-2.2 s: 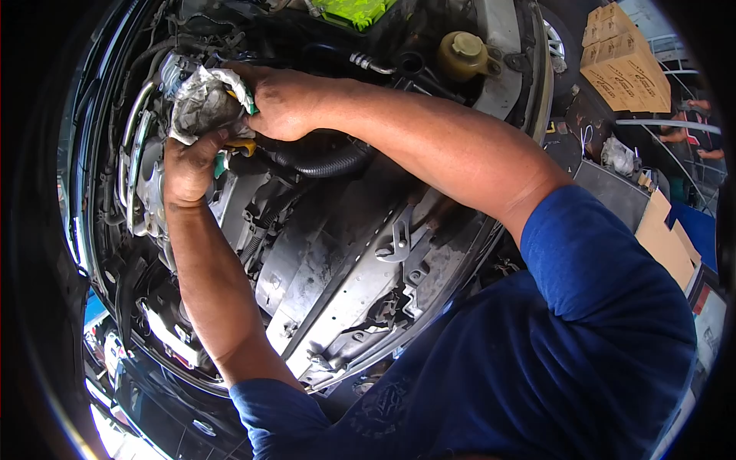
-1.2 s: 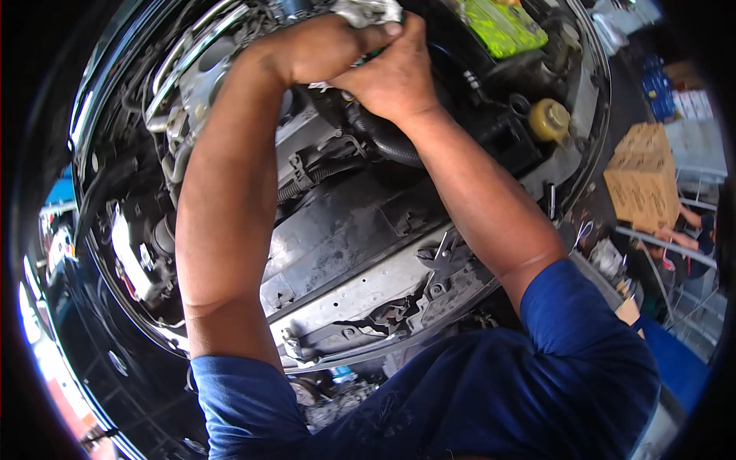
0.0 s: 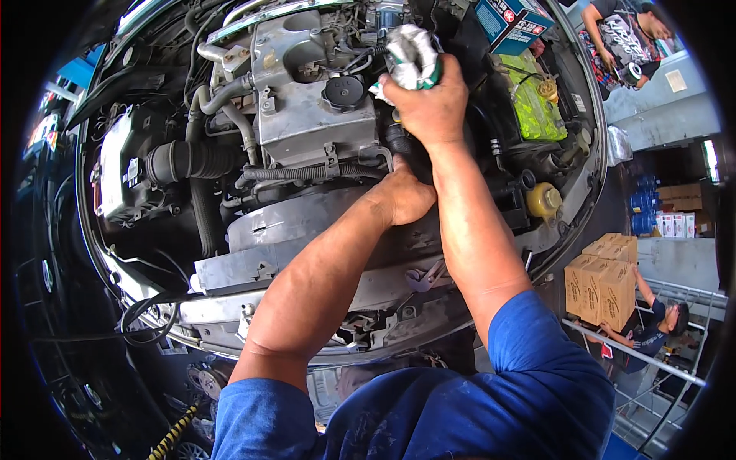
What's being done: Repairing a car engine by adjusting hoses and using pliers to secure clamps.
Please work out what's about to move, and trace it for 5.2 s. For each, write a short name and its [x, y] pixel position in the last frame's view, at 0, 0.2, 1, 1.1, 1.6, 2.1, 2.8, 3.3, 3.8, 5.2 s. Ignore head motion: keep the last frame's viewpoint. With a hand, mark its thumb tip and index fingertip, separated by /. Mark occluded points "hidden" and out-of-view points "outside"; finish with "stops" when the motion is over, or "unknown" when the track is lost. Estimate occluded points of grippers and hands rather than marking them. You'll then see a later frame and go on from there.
green and white rag: [411, 58] [394, 57] [474, 69] [485, 76] [486, 79] [479, 79] [463, 66] [467, 69] [501, 78] [473, 68]
yellow-handled pliers: hidden hidden [433, 104] [440, 104] [436, 110] [434, 117] [415, 117] [419, 119] [445, 93] [422, 119]
left hand: [449, 189]/[404, 157] [439, 197]/[427, 162] [426, 106]/[428, 76] [430, 108]/[435, 79] [434, 109]/[440, 83] [435, 112]/[444, 86] [427, 115]/[444, 101] [438, 122]/[453, 103] [433, 108]/[446, 102] [430, 112]/[439, 110]
right hand: [385, 76]/[419, 58] [381, 73]/[415, 54] [431, 81]/[466, 66] [443, 82]/[467, 69] [450, 76]/[482, 63] [435, 82]/[477, 83] [429, 73]/[464, 73] [442, 76]/[460, 70] [462, 70]/[473, 63] [453, 73]/[477, 67]

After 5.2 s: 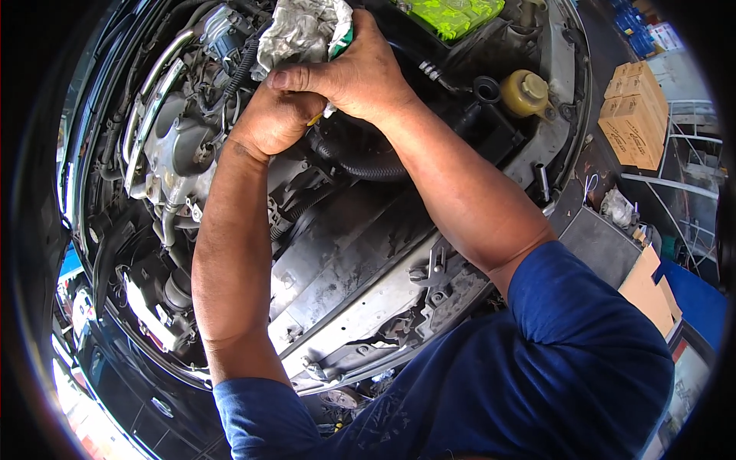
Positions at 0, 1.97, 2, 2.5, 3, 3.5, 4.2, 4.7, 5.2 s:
green and white rag: [304, 32] [251, 82] [249, 84] [202, 193] [218, 251] [210, 230] [199, 122] [202, 142] [210, 157]
yellow-handled pliers: [315, 118] hidden hidden hidden hidden hidden [247, 142] [273, 154] [271, 157]
left hand: [317, 104]/[325, 94] [304, 127]/[315, 96] [303, 129]/[314, 101] [248, 203]/[222, 152] [261, 235]/[237, 213] [261, 226]/[247, 203] [246, 152]/[236, 139] [254, 161]/[249, 150] [259, 167]/[249, 156]
right hand: [270, 76]/[320, 18] [247, 112]/[261, 71] [244, 115]/[257, 73] [205, 191]/[213, 168] [227, 235]/[224, 219] [234, 230]/[223, 193] [186, 150]/[191, 77] [210, 194]/[198, 110] [217, 188]/[214, 93]

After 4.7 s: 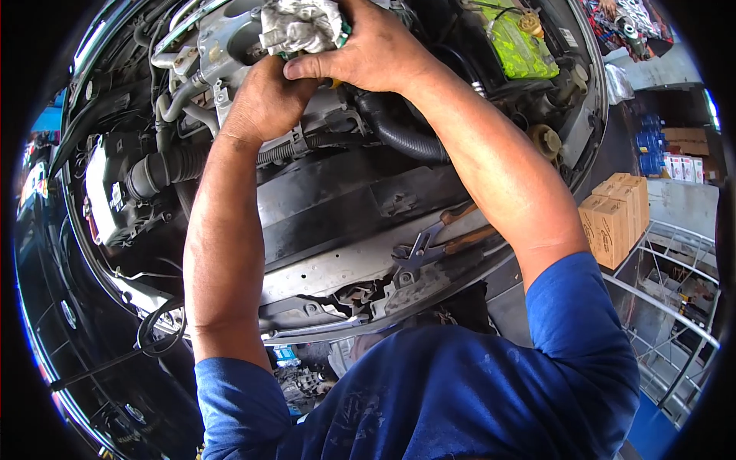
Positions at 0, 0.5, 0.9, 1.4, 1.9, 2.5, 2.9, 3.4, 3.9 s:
green and white rag: [302, 26] [295, 43] [297, 50] [293, 59] [254, 78] [222, 123] [229, 112] [224, 104] [223, 101]
yellow-handled pliers: [331, 82] [326, 84] [316, 79] [325, 91] hidden hidden hidden hidden hidden
left hand: [316, 76]/[310, 68] [314, 84]/[305, 74] [318, 89]/[308, 85] [319, 93]/[311, 91] [300, 126]/[284, 88] [264, 130]/[256, 99] [277, 144]/[266, 110] [303, 159]/[289, 116] [333, 174]/[314, 122]
right hand: [283, 68]/[310, 3] [291, 68]/[330, 2] [302, 64]/[335, 2] [299, 91]/[323, 12] [262, 110]/[297, 58] [252, 115]/[258, 98] [257, 107]/[268, 89] [247, 129]/[270, 73] [246, 127]/[267, 72]

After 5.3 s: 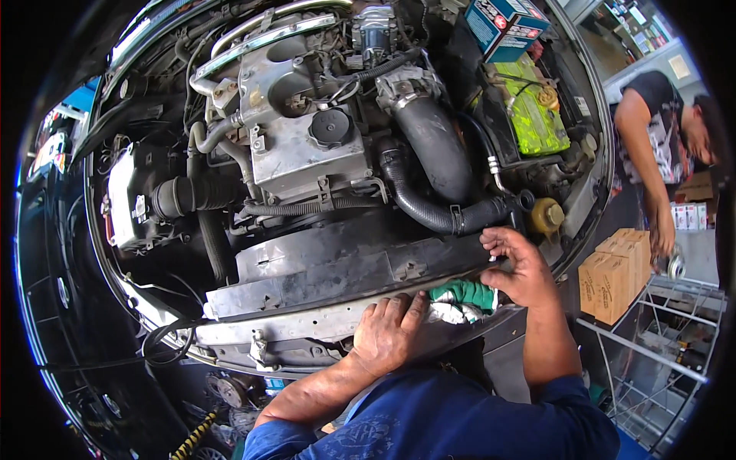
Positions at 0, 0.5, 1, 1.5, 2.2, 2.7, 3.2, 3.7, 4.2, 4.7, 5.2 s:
yellow-handled pliers: hidden hidden hidden hidden hidden [438, 314] [443, 309] [444, 309] [442, 308] [437, 306] [413, 319]
left hand: [415, 326]/[421, 292] [413, 332]/[425, 297] [407, 327]/[422, 306] [408, 329]/[420, 306] [416, 339]/[417, 309] [419, 337]/[418, 304] [421, 332]/[418, 296] [421, 332]/[418, 297] [421, 331]/[417, 297] [417, 326]/[414, 294] [409, 321]/[406, 290]
right hand: [481, 283]/[486, 233] [424, 208]/[429, 157] [405, 203]/[421, 168] [398, 192]/[417, 179] [396, 187]/[413, 163] [396, 182]/[409, 149] [402, 181]/[413, 154] [402, 184]/[407, 143] [405, 186]/[416, 156] [394, 180]/[406, 168] [423, 308]/[434, 299]

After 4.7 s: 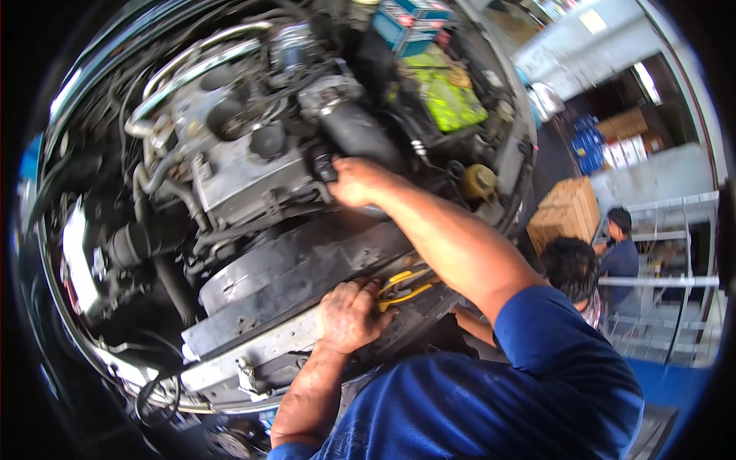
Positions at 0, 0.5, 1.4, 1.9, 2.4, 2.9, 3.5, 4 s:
yellow-handled pliers: [403, 287] [389, 307] [409, 318] [397, 333] stops
thin black rubber hose: [159, 397] [159, 397] [159, 397] [159, 397] [163, 381] [161, 379] [150, 405] [112, 370]
left hand: [390, 313]/[378, 282] [381, 311]/[369, 281] [399, 336]/[386, 315] [148, 407]/[131, 400] [142, 398]/[130, 381] [146, 393]/[161, 391] [105, 404]/[99, 407] [83, 416]/[83, 414]
right hand: [332, 185]/[341, 172] [390, 290]/[398, 280] [422, 309]/[422, 285] [425, 309]/[424, 290] [427, 311]/[426, 291] [426, 311]/[426, 291] [431, 309]/[430, 289] [445, 300]/[444, 278]

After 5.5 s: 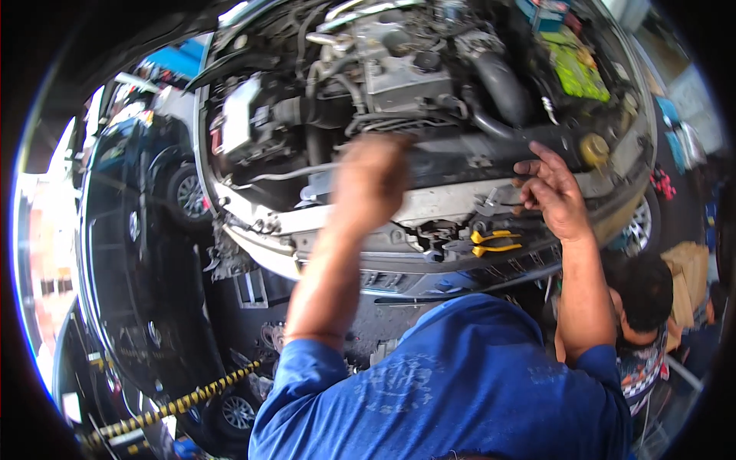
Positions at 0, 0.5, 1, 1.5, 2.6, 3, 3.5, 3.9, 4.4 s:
thin black rubber hose: [397, 222] [443, 167] [451, 157] [462, 164] [524, 175] [522, 178] [535, 189] [519, 208] [519, 208]
left hand: [393, 163]/[403, 148] [338, 189]/[332, 162] [344, 186]/[350, 173] [377, 182]/[373, 157] [525, 128]/[524, 121] [526, 175]/[527, 157] [523, 201]/[519, 182] [511, 128]/[504, 115] [506, 129]/[501, 113]
right hand: [536, 185]/[535, 147] [532, 136]/[530, 129] [521, 137]/[522, 132] [512, 144]/[513, 145] [561, 137]/[565, 131] [560, 140]/[562, 137] [567, 146]/[573, 138] [569, 206]/[580, 187] [546, 211]/[539, 178]

